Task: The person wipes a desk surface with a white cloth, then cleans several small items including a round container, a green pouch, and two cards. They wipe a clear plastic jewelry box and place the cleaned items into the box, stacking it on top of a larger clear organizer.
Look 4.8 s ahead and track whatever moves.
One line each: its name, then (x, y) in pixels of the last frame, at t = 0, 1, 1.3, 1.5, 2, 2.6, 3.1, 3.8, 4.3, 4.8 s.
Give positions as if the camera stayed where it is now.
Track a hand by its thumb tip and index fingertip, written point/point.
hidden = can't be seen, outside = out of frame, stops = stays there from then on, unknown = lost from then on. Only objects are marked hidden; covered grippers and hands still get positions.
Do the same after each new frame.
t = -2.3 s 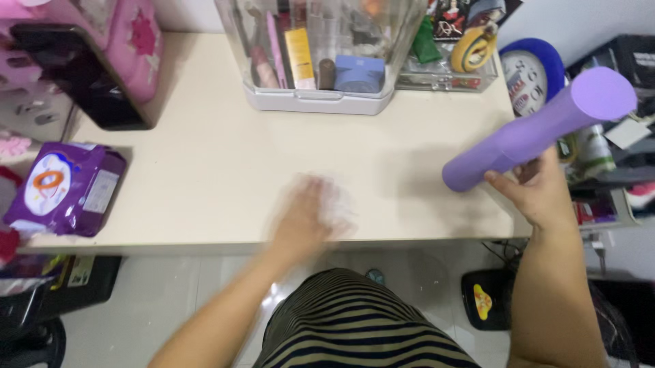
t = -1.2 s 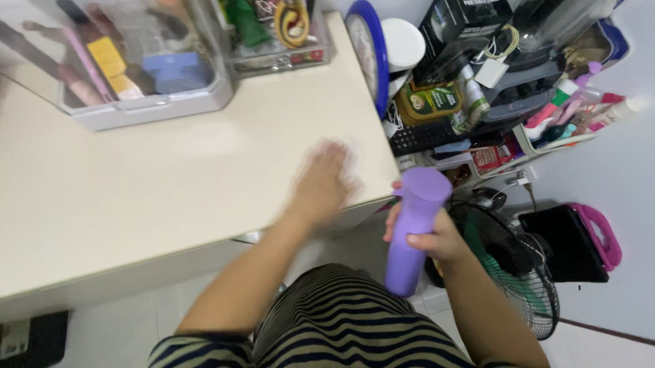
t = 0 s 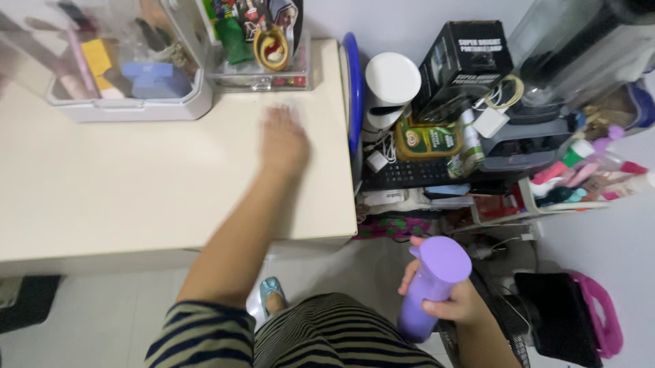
white wiping cloth: (287, 110) (351, 67) (360, 143) (362, 140) (352, 98) (299, 135) (242, 110) (304, 209) (247, 165) (133, 146)
purple spray bottle: (432, 286) (441, 284) (445, 279) (404, 216) (387, 179) (394, 187) (418, 218) (440, 161) (337, 82) (318, 72)
left hand: (298, 130)/(289, 111) (349, 86)/(350, 76) (353, 160)/(355, 142) (366, 171)/(360, 146) (373, 124)/(351, 99) (292, 153)/(282, 130) (269, 116)/(258, 100) (274, 224)/(290, 205) (231, 192)/(230, 168) (119, 163)/(125, 143)
right hand: (425, 305)/(416, 239) (428, 304)/(442, 246) (435, 295)/(441, 235) (404, 221)/(394, 184) (394, 170)/(374, 138) (395, 187)/(385, 146) (413, 235)/(411, 170) (412, 191)/(428, 100) (320, 90)/(350, 51) (252, 105)/(288, 63)

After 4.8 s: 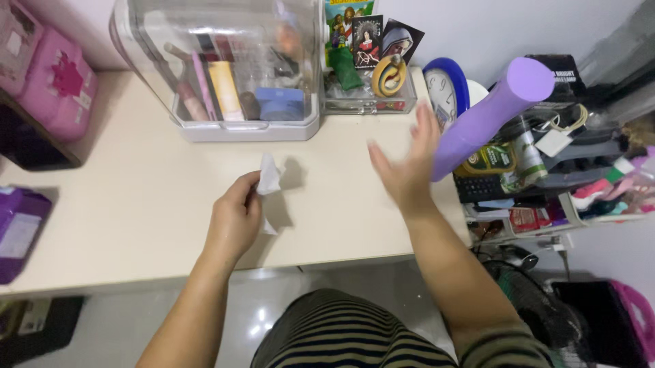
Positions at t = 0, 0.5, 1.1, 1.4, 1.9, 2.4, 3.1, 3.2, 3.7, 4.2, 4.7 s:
white wiping cloth: (268, 182) (213, 187) (332, 142) (335, 175) (290, 130) (296, 125) (283, 158) (258, 138) (268, 122) (262, 132) (293, 142)
round yellow figurine ornament: (389, 77) (394, 80) (349, 111) (320, 131) (310, 168) (308, 166) (308, 123) (298, 130) (289, 143) (296, 133) (298, 124)
left hand: (256, 199)/(261, 179) (206, 204)/(208, 182) (321, 182)/(326, 152) (309, 193)/(316, 174) (285, 147)/(294, 126) (291, 134)/(303, 127) (273, 166)/(266, 140) (271, 160)/(259, 132) (257, 141)/(278, 135) (263, 156)/(261, 136) (295, 158)/(292, 140)
right hand: (380, 143)/(431, 107) (373, 96)/(401, 75) (329, 177)/(331, 134) (339, 152)/(331, 123) (327, 190)/(314, 142) (325, 190)/(309, 144) (316, 151)/(318, 101) (308, 154)/(316, 103) (291, 180)/(303, 107) (296, 168)/(313, 102) (301, 161)/(311, 104)

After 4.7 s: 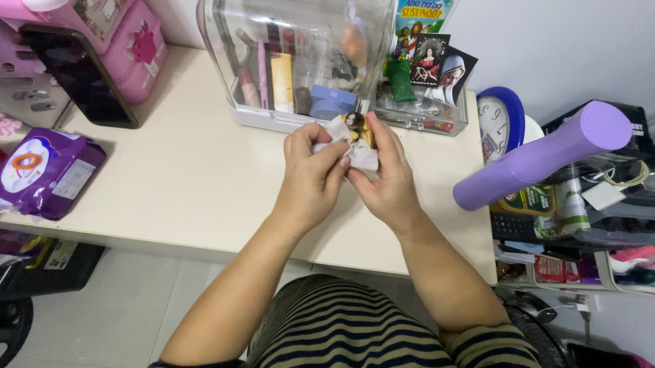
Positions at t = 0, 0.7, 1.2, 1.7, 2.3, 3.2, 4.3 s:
white wiping cloth: (348, 148) (362, 154) (340, 156) (337, 121) (270, 189) (232, 201) (407, 152)
round yellow figurine ornament: (357, 133) (347, 129) (369, 144) (351, 161) (319, 151) (289, 156) (289, 156)
green pouch: (400, 81) (400, 81) (400, 81) (400, 81) (400, 81) (397, 82) (395, 108)
left hand: (345, 164)/(347, 147) (353, 167)/(355, 144) (327, 170)/(334, 156) (325, 151)/(339, 133) (255, 179)/(272, 170) (213, 198)/(231, 179) (368, 185)/(395, 160)
right hand: (349, 168)/(374, 116) (344, 184)/(363, 119) (362, 175)/(387, 113) (351, 192)/(374, 126) (319, 174)/(336, 123) (398, 111)/(412, 98) (397, 158)/(399, 134)

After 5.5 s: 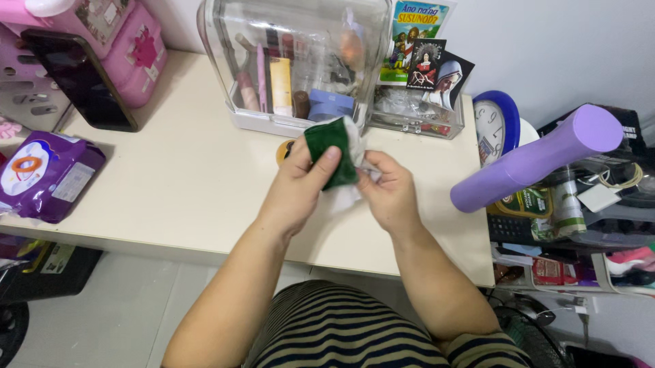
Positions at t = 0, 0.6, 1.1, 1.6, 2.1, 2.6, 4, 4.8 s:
white wiping cloth: (351, 169) (333, 141) (336, 138) (326, 122) (343, 183) (356, 139) (349, 199) (347, 157)
green pouch: (331, 152) (318, 132) (314, 140) (316, 126) (329, 150) (332, 153) (338, 162) (324, 159)
left hand: (329, 150)/(340, 142) (317, 140)/(314, 118) (302, 134)/(265, 91) (310, 134)/(278, 92) (318, 143)/(303, 105) (331, 145)/(328, 134) (329, 162)/(324, 130) (314, 161)/(316, 149)
right hand: (351, 174)/(353, 153) (344, 173)/(346, 149) (360, 162)/(347, 138) (339, 174)/(336, 148) (340, 168)/(338, 149) (377, 140)/(350, 134) (346, 169)/(339, 155) (334, 181)/(342, 150)

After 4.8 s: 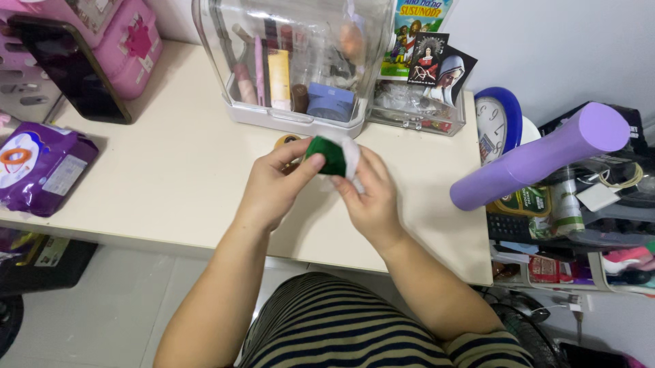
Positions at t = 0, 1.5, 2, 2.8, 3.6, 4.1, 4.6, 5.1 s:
white wiping cloth: (349, 153) (378, 175) (413, 113) (402, 125) (413, 178) (416, 137) (445, 171) (442, 170)
green pouch: (326, 155) (279, 162) (283, 168) stops
black card with red-robed saint: (427, 58) (427, 58) (427, 58) (428, 59) (411, 140) (373, 179) (346, 205) (339, 215)
card with white-veiled Mary: (452, 76) (452, 76) (452, 76) (442, 76) (424, 148) (424, 148) (424, 148) (405, 182)
left hand: (315, 157)/(317, 145) (277, 157)/(272, 138) (278, 165)/(269, 140) (317, 160)/(315, 147) (369, 156)/(370, 143) (346, 188)/(353, 171) (314, 206)/(310, 180) (321, 179)/(319, 176)
right hand: (334, 177)/(344, 146) (381, 175)/(377, 170) (420, 96)/(426, 83) (407, 110)/(414, 91) (422, 182)/(415, 164) (398, 166)/(391, 136) (407, 191)/(413, 165) (436, 195)/(433, 189)

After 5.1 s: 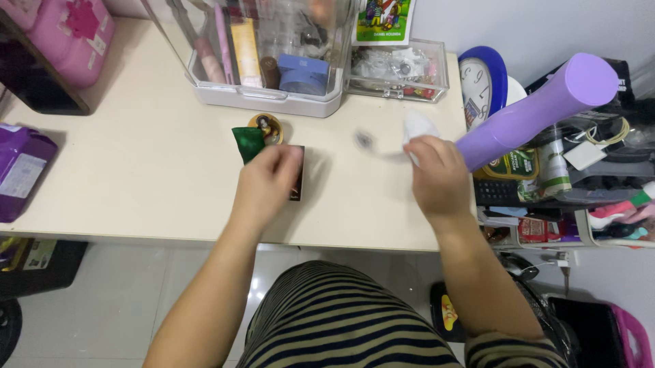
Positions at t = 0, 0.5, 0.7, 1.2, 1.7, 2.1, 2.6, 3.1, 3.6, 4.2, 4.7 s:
white wiping cloth: (418, 131) (425, 139) (330, 155) (371, 181) (332, 135) (372, 148) (351, 179) (380, 124) (383, 57) (407, 141) (410, 154)
card with white-veiled Mary: (381, 146) (341, 158) (378, 156) (345, 157) (357, 137) (279, 126) (320, 153) (308, 154) (308, 154) (308, 154) hidden
colorful illustrated booklet: (382, 14) (382, 14) (382, 14) (382, 14) (382, 14) (382, 14) (382, 14) (382, 14) outside (427, 49) (354, 126)
left hand: (294, 152)/(293, 149) (324, 161)/(323, 130) (327, 158)/(332, 135) (319, 156)/(323, 143) (312, 159)/(327, 153) (280, 144)/(289, 141) (306, 180)/(293, 151) (298, 182)/(288, 161) (274, 176)/(263, 157) (308, 137)/(288, 98) (337, 160)/(343, 121)
right hand: (413, 158)/(409, 151) (428, 171)/(430, 157) (355, 198)/(339, 177) (392, 151)/(365, 137) (330, 189)/(323, 158) (361, 158)/(365, 130) (336, 158)/(332, 163) (377, 101)/(385, 96) (388, 28)/(418, 15) (426, 105)/(429, 84) (422, 160)/(425, 127)

